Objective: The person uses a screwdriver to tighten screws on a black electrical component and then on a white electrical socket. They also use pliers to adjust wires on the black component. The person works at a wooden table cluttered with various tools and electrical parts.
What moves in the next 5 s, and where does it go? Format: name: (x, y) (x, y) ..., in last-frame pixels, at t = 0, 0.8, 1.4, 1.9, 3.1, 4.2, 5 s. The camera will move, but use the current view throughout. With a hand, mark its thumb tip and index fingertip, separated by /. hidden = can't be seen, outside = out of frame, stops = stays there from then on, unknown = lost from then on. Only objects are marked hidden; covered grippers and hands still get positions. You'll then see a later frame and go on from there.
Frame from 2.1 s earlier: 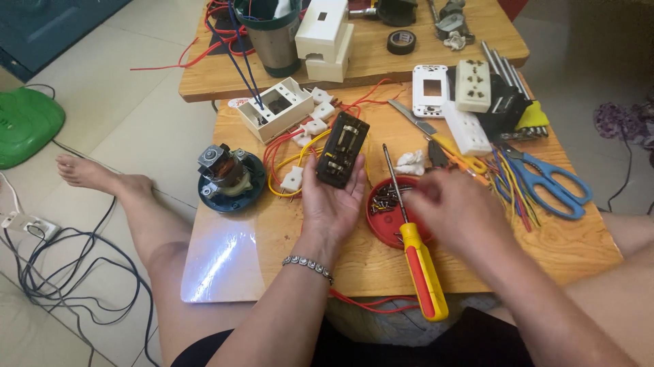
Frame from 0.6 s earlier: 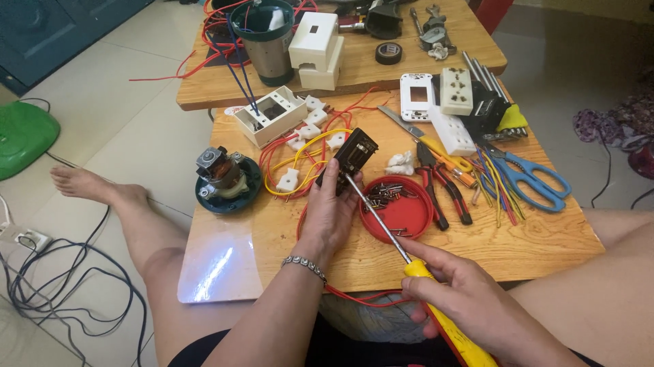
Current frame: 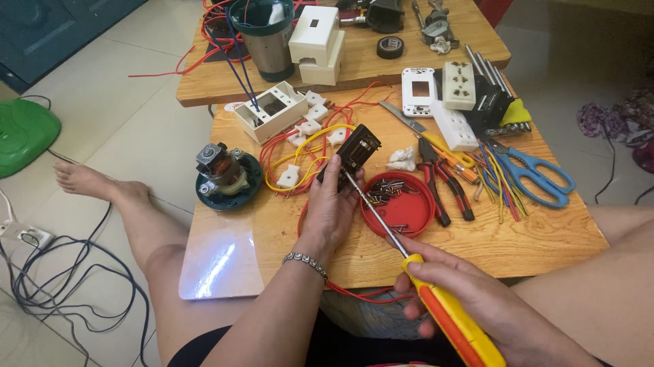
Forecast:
large yellow and red screwdriver: (419, 270) (425, 267) (421, 279) (416, 279) (416, 279) (459, 209) (466, 197)
right hand: (417, 266)/(399, 248) (414, 268)/(404, 239) (416, 251)/(390, 273) (407, 250)/(391, 271) (397, 235)/(379, 248) (440, 175)/(443, 169) (414, 158)/(410, 151)

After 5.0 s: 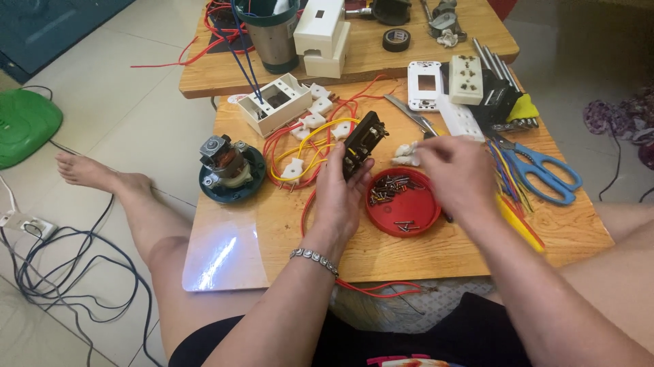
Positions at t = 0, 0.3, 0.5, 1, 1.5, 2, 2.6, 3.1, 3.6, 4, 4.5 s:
small orange tester screwdriver: hidden hidden hidden hidden hidden (465, 155) (459, 150) (385, 171) (382, 180) stops
left hand: (340, 141)/(348, 146) (344, 138)/(349, 145) (349, 139)/(354, 146) (333, 138)/(341, 151) (326, 147)/(350, 150) (328, 147)/(351, 152) (337, 151)/(343, 155) (332, 144)/(339, 157) stops
right hand: (424, 153)/(419, 146) (374, 159)/(371, 153) (374, 157)/(373, 151) (408, 155)/(406, 148) (480, 170)/(484, 161) (484, 167)/(483, 159) (491, 160)/(464, 137) (388, 182)/(386, 178) (381, 185)/(380, 187) (378, 182)/(376, 189) (377, 181)/(376, 189)

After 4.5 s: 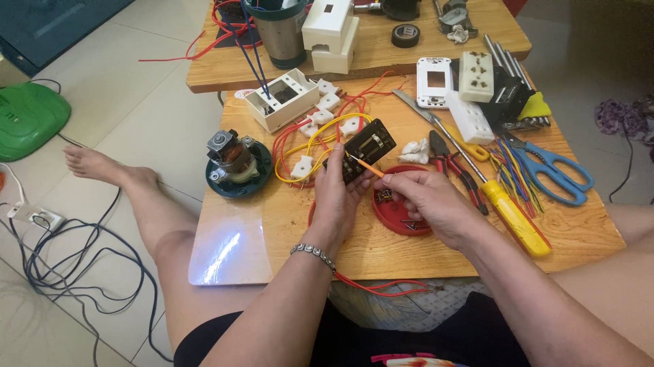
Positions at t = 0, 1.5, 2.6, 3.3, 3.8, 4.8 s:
small orange tester screwdriver: (388, 178) (385, 157) (382, 161) (385, 164) (391, 160) (386, 159)
left hand: (339, 143)/(348, 154) (350, 149)/(361, 152) (363, 152)/(352, 158) stops
right hand: (383, 180)/(382, 188) (373, 166)/(374, 161) (373, 166)/(381, 161) (375, 167)/(373, 161) (382, 160)/(382, 170) (380, 162)/(385, 160)

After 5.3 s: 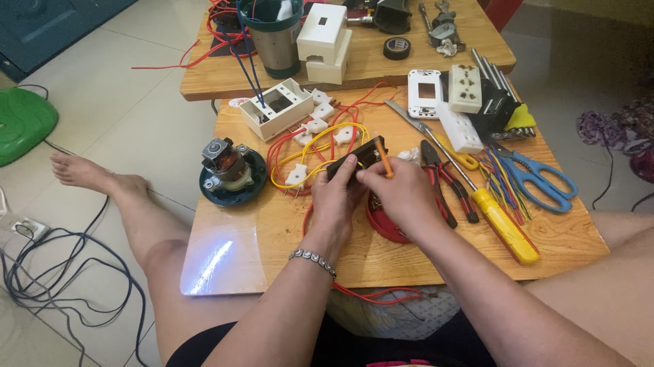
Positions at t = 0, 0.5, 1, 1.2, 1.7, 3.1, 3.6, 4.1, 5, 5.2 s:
small orange tester screwdriver: (387, 167) (389, 189) (384, 168) (391, 188) (389, 171) (385, 194) (393, 201) (385, 195) (384, 189) (390, 192)
left hand: (352, 155)/(345, 166) (356, 157)/(348, 167) (355, 157)/(348, 166) (354, 158)/(346, 168) (353, 154)/(345, 164) (330, 148)/(338, 158) (337, 149)/(340, 160) (339, 153)/(343, 160) (334, 152)/(338, 159) (333, 151)/(339, 158)
right hand: (364, 178)/(370, 181) (368, 169)/(365, 175) (372, 169)/(380, 180) (370, 169)/(368, 176) (371, 175)/(375, 180) (387, 196)/(381, 187) (389, 191)/(377, 194) (380, 200)/(370, 183) (389, 196)/(377, 188) (387, 201)/(374, 184)

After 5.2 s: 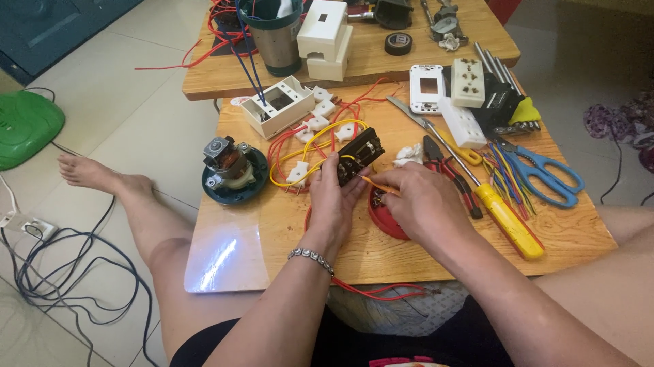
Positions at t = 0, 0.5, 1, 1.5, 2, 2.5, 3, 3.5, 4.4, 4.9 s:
black electrical component: (359, 155) (358, 155) (357, 154) (359, 154) (361, 145) (365, 146) (369, 147) (360, 138) (358, 137) (358, 133)
small orange tester screwdriver: (390, 191) (382, 188) (387, 189) (388, 175) (390, 152) (393, 152) (389, 150) (385, 154) (391, 153) (407, 161)
left hand: (333, 150)/(339, 157) (333, 150)/(338, 159) (331, 149)/(338, 160) (318, 145)/(336, 155) (326, 137)/(349, 139) (333, 137)/(355, 140) (338, 139)/(359, 150) (331, 137)/(348, 145) (330, 139)/(348, 150) (325, 135)/(346, 141)
right hand: (387, 199)/(374, 183) (385, 188)/(375, 186) (388, 199)/(374, 182) (393, 179)/(381, 169) (370, 162)/(372, 161) (375, 159)/(375, 158) (385, 157)/(386, 158) (376, 163)/(383, 164) (380, 157)/(381, 158) (386, 151)/(387, 172)

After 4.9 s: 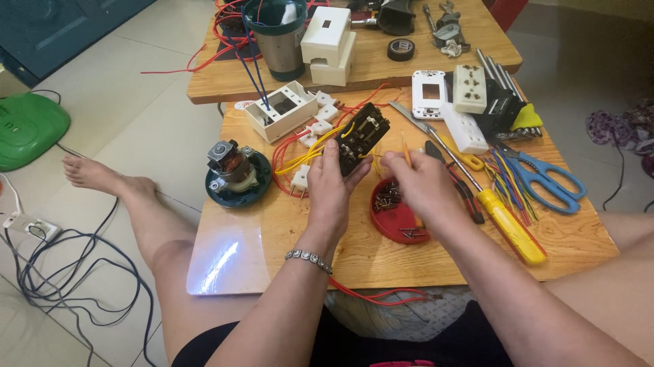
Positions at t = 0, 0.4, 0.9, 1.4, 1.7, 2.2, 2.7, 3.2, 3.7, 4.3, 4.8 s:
black electrical component: (361, 138) (364, 141) (368, 140) (366, 140) (367, 141) (364, 144) (369, 147) (386, 151) (405, 141) (394, 150) (360, 149)
small orange tester screwdriver: (409, 165) (402, 165) (396, 160) (401, 188) (402, 162) (416, 161) (436, 158) (437, 171) (449, 173) (443, 176) (458, 162)
left hand: (327, 139)/(349, 145) (333, 140)/(353, 149) (336, 140)/(356, 151) (332, 139)/(352, 148) (332, 140)/(352, 149) (338, 143)/(352, 152) (343, 144)/(355, 151) (346, 140)/(368, 145) (327, 126)/(335, 132) (375, 151)/(374, 148) (356, 154)/(349, 152)
right hand: (388, 156)/(389, 176) (381, 167)/(382, 173) (379, 166)/(379, 157) (376, 165)/(370, 175) (379, 165)/(382, 173) (393, 160)/(394, 166) (425, 150)/(421, 140) (416, 133)/(421, 140) (443, 124)/(436, 142) (422, 134)/(422, 147) (453, 157)/(455, 145)

